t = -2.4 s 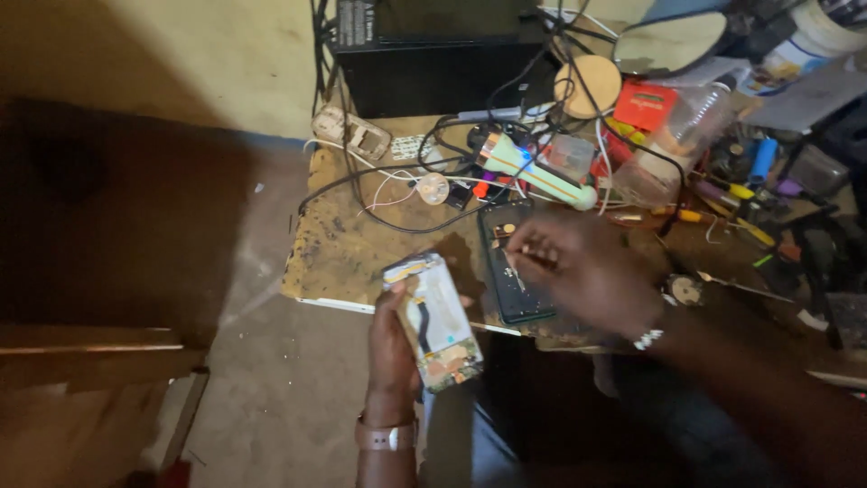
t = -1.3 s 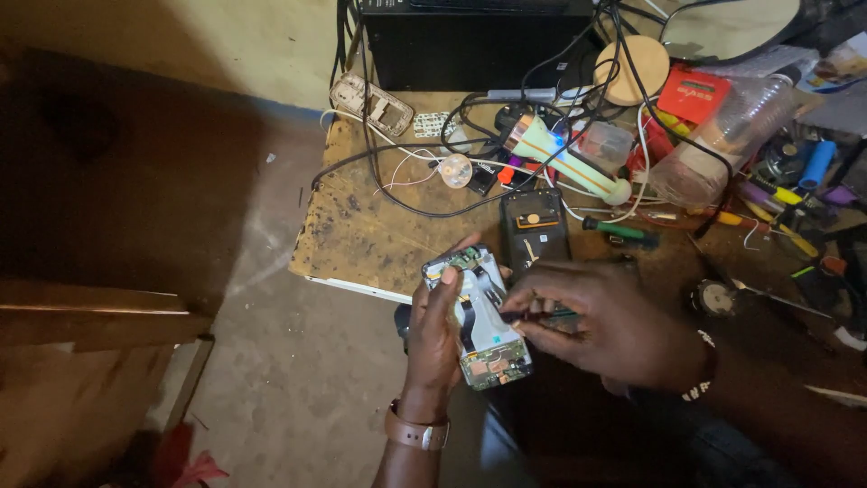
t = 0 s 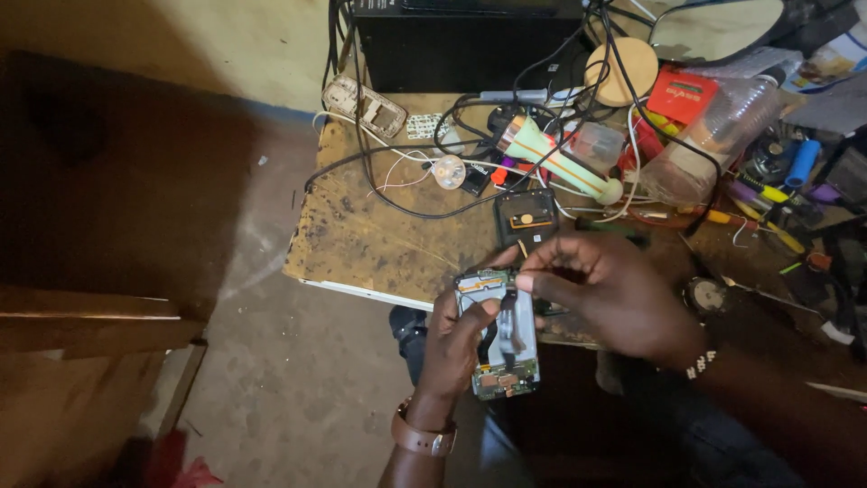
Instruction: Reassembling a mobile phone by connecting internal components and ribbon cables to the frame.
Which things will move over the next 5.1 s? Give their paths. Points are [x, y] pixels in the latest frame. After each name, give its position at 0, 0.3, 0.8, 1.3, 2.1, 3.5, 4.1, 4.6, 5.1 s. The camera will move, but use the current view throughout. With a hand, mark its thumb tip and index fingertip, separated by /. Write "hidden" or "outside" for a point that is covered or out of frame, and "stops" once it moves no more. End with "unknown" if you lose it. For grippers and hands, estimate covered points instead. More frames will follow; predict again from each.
long black ribbon cable: [515, 323] [518, 330] [523, 326] [520, 328] [515, 334] [517, 336] [516, 341] [523, 322] [525, 325]
left hand: [496, 299]/[515, 261] [500, 298]/[515, 256] [497, 290]/[516, 258] [493, 287]/[518, 272] [488, 286]/[510, 267] [482, 290]/[499, 280] [469, 301]/[495, 292] [487, 290]/[495, 241] [453, 282]/[490, 239]
right hand: [520, 282]/[522, 283] [522, 286]/[527, 291] [525, 283]/[535, 276] [522, 284]/[512, 267] [519, 293]/[509, 269] [512, 291]/[521, 291] [508, 292]/[519, 289] [525, 277]/[530, 263] [506, 317]/[513, 305]

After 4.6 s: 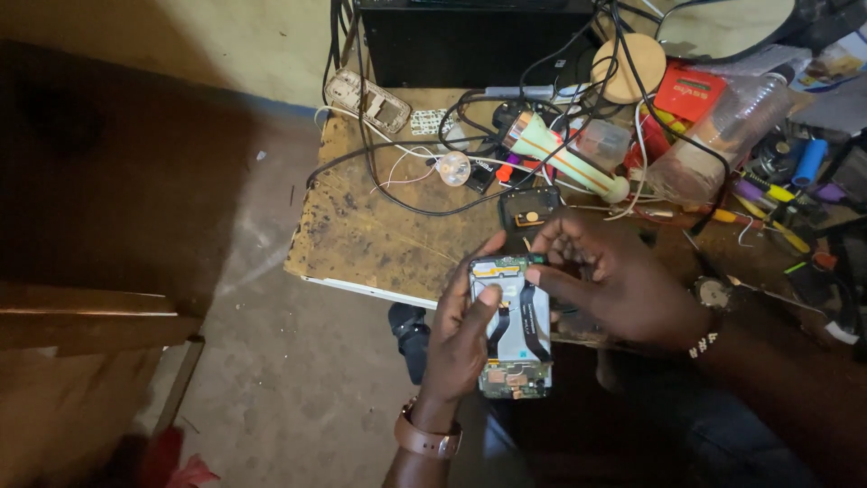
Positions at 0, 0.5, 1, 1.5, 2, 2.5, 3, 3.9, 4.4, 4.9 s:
opened phone frame with circuit boards: [511, 327] [510, 325] [512, 327] [512, 327] [513, 330] [514, 329] [517, 330] [443, 298] [459, 302] [483, 310]
long black ribbon cable: [530, 320] [531, 323] [532, 327] [534, 330] [535, 324] [535, 334] [539, 333] [450, 274] [472, 285] [494, 296]
left hand: [494, 287]/[500, 238] [459, 279]/[496, 236] [448, 279]/[500, 232] [454, 279]/[500, 232] [480, 292]/[503, 231] [475, 290]/[501, 230] [491, 289]/[503, 231] [400, 273]/[401, 214] [421, 274]/[426, 215] [448, 280]/[452, 220]
right hand: [531, 274]/[536, 260] [512, 315]/[518, 303] [521, 326]/[525, 322] [538, 299]/[540, 298] [545, 294]/[546, 296] [536, 313]/[542, 310] [529, 310]/[540, 293] [548, 282]/[552, 250] [593, 230]/[576, 222] [797, 270]/[745, 270]

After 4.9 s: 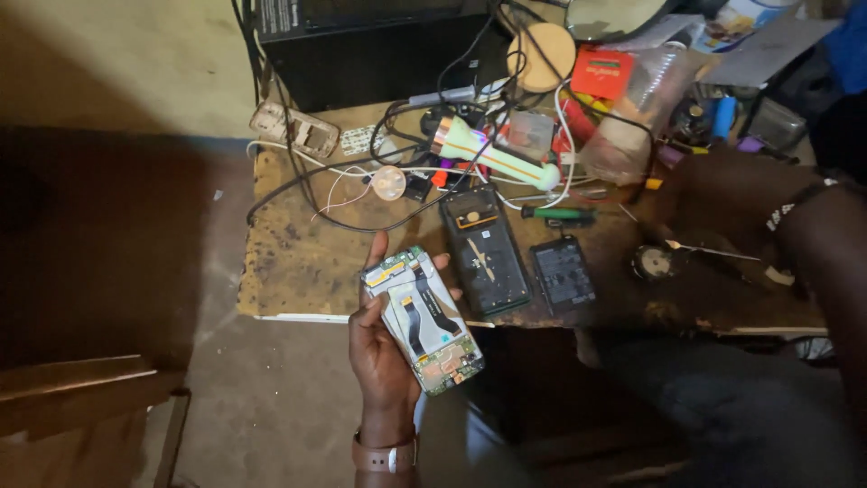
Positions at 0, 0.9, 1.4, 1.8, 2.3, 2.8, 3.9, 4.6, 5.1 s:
opened phone frame with circuit boards: [424, 319] [427, 319] [467, 332] [465, 330] [469, 332] [472, 333] [476, 332] [471, 334] [468, 335]
long black ribbon cable: [433, 302] [438, 303] [483, 320] [480, 317] [485, 319] [488, 319] [491, 320] [488, 323] [487, 329]
small black plastic phone cover plate: hidden hidden hidden [518, 213] hidden hidden [461, 260] [445, 277] [440, 281]
green-handled screwdriver: [558, 214] [558, 214] [558, 214] [532, 191] hidden hidden hidden [531, 205] [531, 205]
left hand: [381, 296]/[382, 234] [387, 295]/[389, 235] [433, 302]/[445, 241] [431, 300]/[445, 240] [436, 296]/[450, 241] [439, 298]/[457, 242] [441, 300]/[458, 256] [418, 288]/[456, 246] [416, 288]/[453, 243]
right hand: [725, 224]/[681, 231] [584, 237]/[567, 229] [550, 235]/[565, 236] [534, 193]/[538, 207] [503, 250]/[488, 217] [495, 249]/[456, 207] [478, 285]/[454, 250] [474, 297]/[432, 270] [460, 300]/[430, 273]

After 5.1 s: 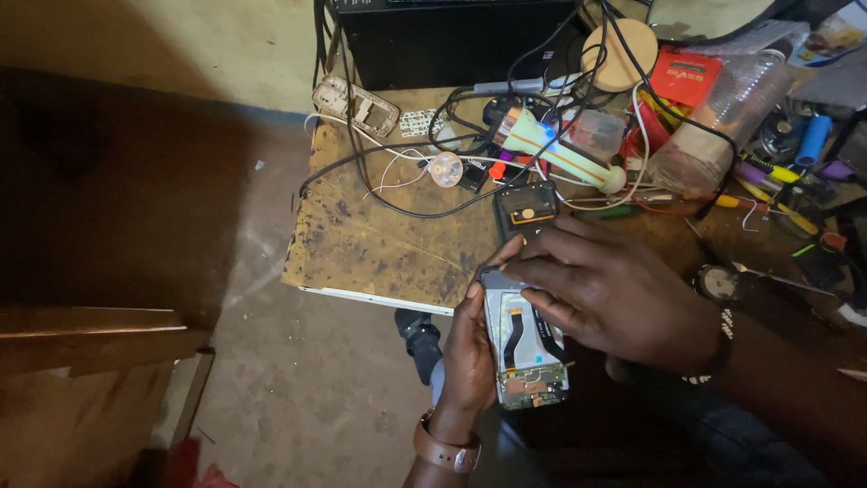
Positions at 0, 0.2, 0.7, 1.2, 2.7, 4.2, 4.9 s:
long black ribbon cable: [546, 333] [547, 333] [547, 339] [542, 333] [526, 340] [529, 348] [532, 335]
small black plastic phone cover plate: [504, 278] [505, 279] [510, 279] [518, 276] [493, 294] [495, 297] [502, 288]
left hand: [478, 283]/[516, 242] [479, 284]/[517, 243] [485, 280]/[520, 243] [481, 284]/[510, 240] [504, 298]/[500, 305] [503, 301]/[503, 300] [480, 290]/[508, 288]
right hand: [523, 300]/[496, 269] [524, 301]/[497, 273] [526, 300]/[500, 273] [560, 269]/[550, 268] [531, 301]/[534, 298] [525, 305]/[541, 303] [520, 286]/[554, 304]

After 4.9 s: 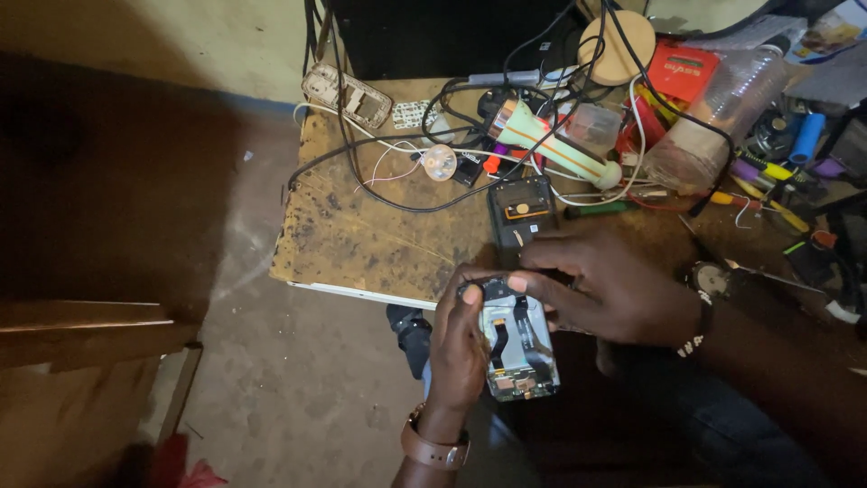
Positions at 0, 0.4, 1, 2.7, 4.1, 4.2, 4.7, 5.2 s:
long black ribbon cable: [527, 333] [533, 336] [529, 330] [514, 318] [520, 334] stops
small black plastic phone cover plate: [497, 286] [505, 283] [499, 277] [478, 269] [484, 282] stops
left hand: [474, 288]/[502, 286] [468, 282]/[503, 291] [455, 288]/[505, 236] [439, 283]/[490, 246] [435, 288]/[509, 257] [437, 289]/[510, 258] [439, 290]/[512, 255] [445, 290]/[517, 255]
right hand: [516, 285]/[549, 303] [518, 276]/[555, 299] [557, 246]/[559, 253] [713, 252]/[682, 198] [573, 273]/[548, 249] [573, 276]/[548, 249] [572, 286]/[549, 260] [574, 282]/[545, 266]

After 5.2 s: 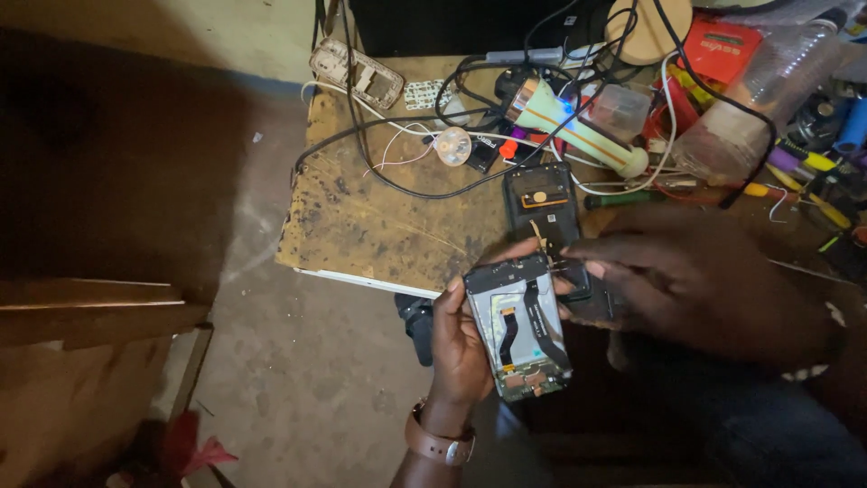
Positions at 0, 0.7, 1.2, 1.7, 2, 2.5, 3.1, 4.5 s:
opened phone frame with circuit boards: [519, 327] [508, 315] [501, 314] [499, 306] [500, 325] [504, 325] [502, 323] [525, 345]
small black plastic phone cover plate: [505, 272] [500, 264] [494, 266] [486, 276] [484, 274] [490, 272] [486, 277] [505, 275]
thin black tweezers: [572, 262] [521, 310] [520, 313] [514, 330] [516, 311] [516, 310] [520, 315] [573, 274]
left hand: [460, 278]/[536, 243] [460, 277]/[520, 230] [463, 283]/[516, 230] [466, 291]/[505, 261] [457, 287]/[505, 253] [457, 290]/[510, 251] [458, 292]/[510, 260] [462, 282]/[517, 225]
right hand: [599, 274]/[567, 256] [512, 323]/[513, 326] [507, 328]/[515, 338] [501, 339]/[522, 348] [501, 327]/[502, 330] [501, 321]/[516, 337] [501, 326]/[515, 338] [532, 300]/[516, 247]

